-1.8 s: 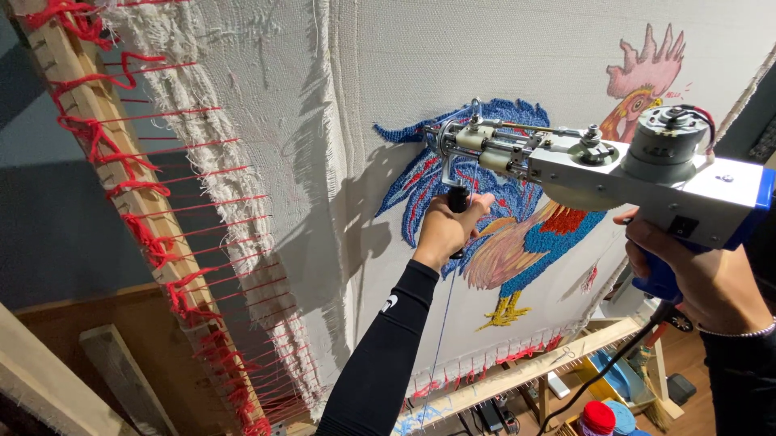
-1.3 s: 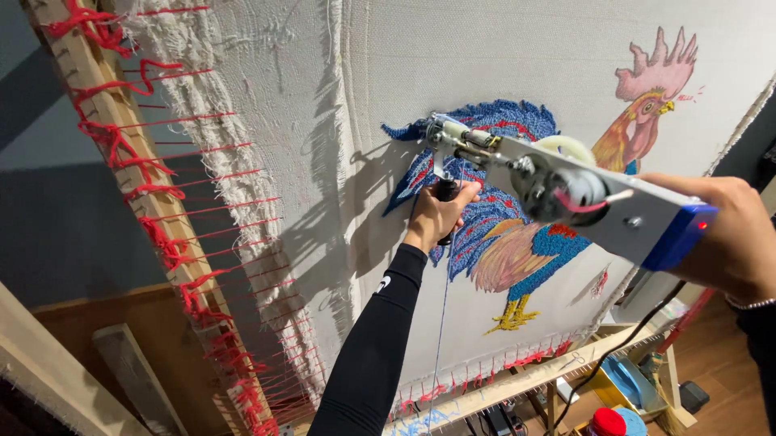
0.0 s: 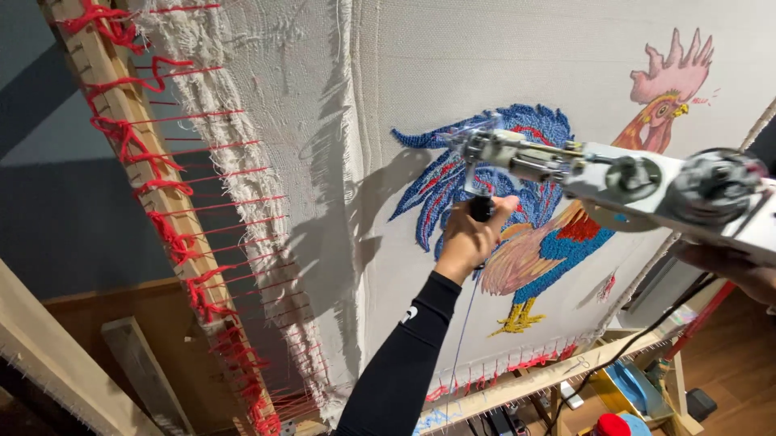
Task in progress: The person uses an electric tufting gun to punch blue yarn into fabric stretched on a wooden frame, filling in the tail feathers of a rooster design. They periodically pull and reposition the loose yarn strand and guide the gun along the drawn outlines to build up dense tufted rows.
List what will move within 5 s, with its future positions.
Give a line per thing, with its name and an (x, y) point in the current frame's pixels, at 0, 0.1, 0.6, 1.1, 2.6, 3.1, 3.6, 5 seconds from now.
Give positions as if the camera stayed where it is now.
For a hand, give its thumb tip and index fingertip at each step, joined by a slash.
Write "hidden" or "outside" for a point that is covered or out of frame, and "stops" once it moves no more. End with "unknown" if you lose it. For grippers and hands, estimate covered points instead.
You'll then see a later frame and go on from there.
silver and blue electric tufting gun: (630, 188) (652, 189) (664, 213) (669, 255) (696, 303) (682, 312) (647, 326) (611, 349)
blue yarn strand: (468, 312) (474, 316) (504, 299) (528, 303) (550, 335) (544, 349) (513, 351) (484, 373)
left hand: (514, 200)/(512, 213) (529, 204)/(524, 214) (528, 212)/(500, 210) (440, 145)/(428, 143) (447, 190)/(442, 145) (470, 230)/(457, 183) (542, 305)/(537, 286) (507, 315)/(507, 316)

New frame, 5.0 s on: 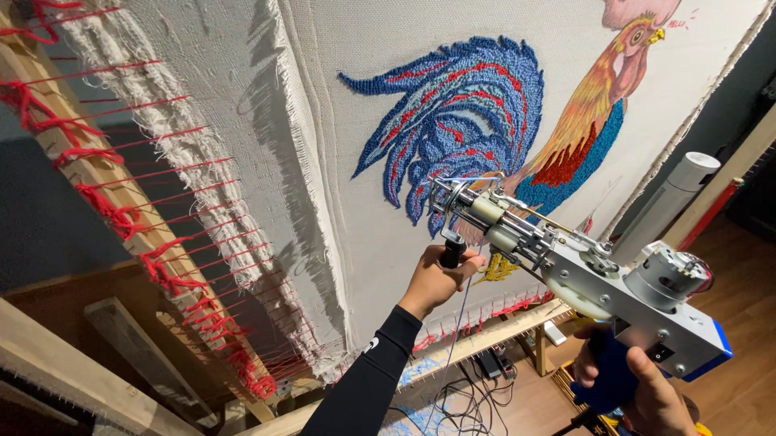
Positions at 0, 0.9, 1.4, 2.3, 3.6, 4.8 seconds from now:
silver and blue electric tufting gun: (588, 285) (554, 265) (523, 262) (513, 252) (470, 233) (476, 227)
blue yarn strand: (460, 319) (430, 313) (407, 305) (403, 300) (405, 288) (418, 268)
left hand: (482, 259)/(483, 260) (450, 249)/(453, 250) (424, 236)/(423, 238) (416, 230)/(417, 230) (383, 208)/(384, 210) (387, 202)/(387, 205)
right hand: (637, 349)/(592, 333) (596, 322)/(550, 320) (554, 307)/(516, 310) (540, 292)/(507, 298) (469, 274)/(449, 289) (476, 270)/(446, 283)

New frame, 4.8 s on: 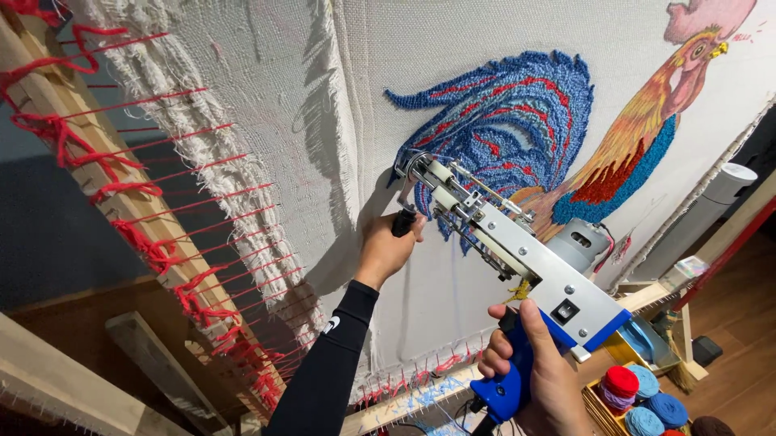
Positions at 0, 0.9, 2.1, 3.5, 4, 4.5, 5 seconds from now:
silver and blue electric tufting gun: (524, 252) (535, 250) (554, 253) (571, 279) (561, 272) (589, 287) (594, 294)
blue yarn strand: (455, 291) (453, 285) (483, 289) (454, 327) (452, 323) (465, 328) (466, 332)
left hand: (423, 221)/(422, 222) (429, 215)/(426, 219) (458, 219)/(453, 208) (464, 268)/(457, 281) (460, 263)/(454, 274) (472, 269)/(472, 278) (475, 272)/(475, 284)
right hand: (530, 302)/(493, 312) (542, 301)/(505, 314) (560, 313)/(531, 311) (604, 337)/(554, 334) (594, 328)/(545, 327) (630, 347)/(576, 342) (640, 355)/(582, 346)

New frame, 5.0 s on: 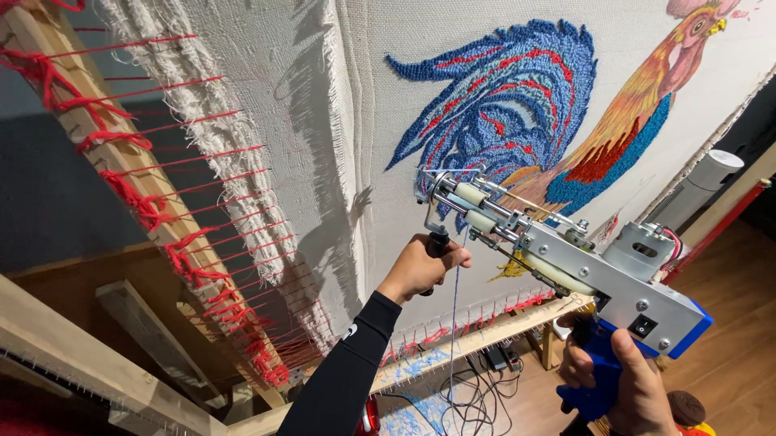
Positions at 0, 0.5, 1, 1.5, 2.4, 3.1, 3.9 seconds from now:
silver and blue electric tufting gun: (583, 271) (570, 289) (553, 286) (549, 283) (595, 297) (582, 281) (563, 261)
blue yarn strand: (455, 309) (456, 319) (466, 327) (463, 329) (461, 333) (471, 345) (441, 306)
left hand: (465, 250)/(465, 261) (466, 263)/(469, 260) (480, 272)/(480, 272) (482, 271)/(481, 275) (471, 268)/(474, 267) (465, 273)/(469, 268) (447, 239)/(452, 235)
right hand: (625, 331)/(568, 323) (593, 232)/(614, 206) (467, 219)/(470, 213) (468, 213)/(473, 208) (736, 298)/(650, 281) (688, 340)/(601, 332) (576, 329)/(543, 318)

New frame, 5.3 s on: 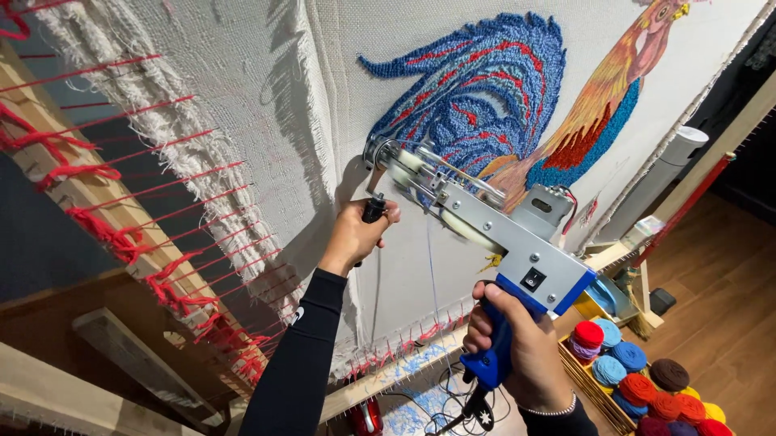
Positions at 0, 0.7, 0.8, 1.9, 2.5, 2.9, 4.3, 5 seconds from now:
silver and blue electric tufting gun: (503, 239) (502, 226) (503, 226) (508, 221) (518, 217) (525, 215) (559, 228) (602, 263)
blue yarn strand: (433, 285) (432, 276) (434, 275) (477, 259) hidden hidden (474, 290) (485, 302)
left hand: (397, 209)/(396, 210) (404, 205)/(403, 205) (405, 205)/(404, 204) (411, 196)/(409, 195) (414, 192)/(413, 193) (419, 191)/(416, 191) (454, 202)/(447, 178) (496, 220)/(494, 227)
right hand: (493, 287)/(475, 293) (504, 283)/(481, 288) (504, 284)/(482, 289) (507, 282)/(486, 288) (515, 280)/(493, 286) (521, 278)/(499, 284) (562, 307)/(530, 296) (609, 346)/(576, 336)

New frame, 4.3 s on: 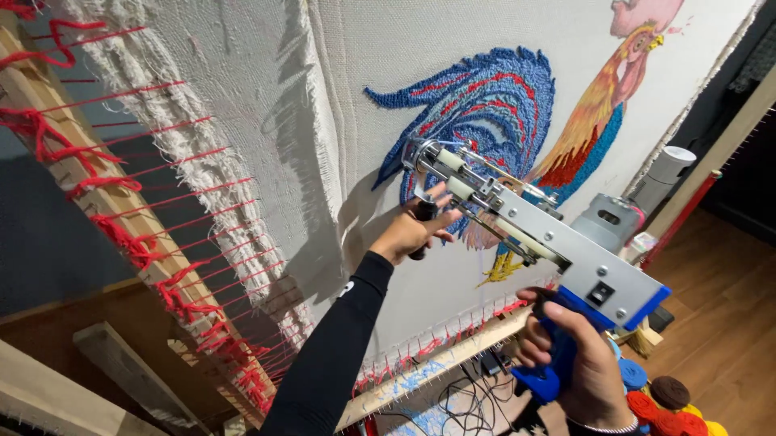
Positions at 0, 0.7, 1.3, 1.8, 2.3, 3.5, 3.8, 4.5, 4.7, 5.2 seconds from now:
silver and blue electric tufting gun: (549, 237) (589, 270) (562, 266) (543, 264) (535, 259) (494, 242) (501, 238) (506, 232) (506, 230) (526, 234)
blue yarn strand: (472, 297) (482, 307) (460, 311) (441, 321) (437, 319) (458, 284) (443, 271) (455, 273) (470, 272) (455, 284)
left hand: (453, 214)/(447, 192) (492, 231)/(491, 238) (463, 244)/(467, 250) (445, 259)/(443, 265) (437, 260)/(436, 267) (414, 214)/(416, 227) (419, 210)/(419, 223) (422, 204)/(424, 217) (424, 203)/(423, 216) (440, 212)/(438, 201)
right hand: (552, 309)/(523, 301) (595, 346)/(567, 338) (578, 338)/(565, 356) (558, 330)/(524, 318) (552, 325)/(516, 311) (493, 303)/(472, 300) (498, 299)/(479, 298) (504, 293)/(481, 291) (505, 291)/(486, 292) (530, 300)/(497, 288)

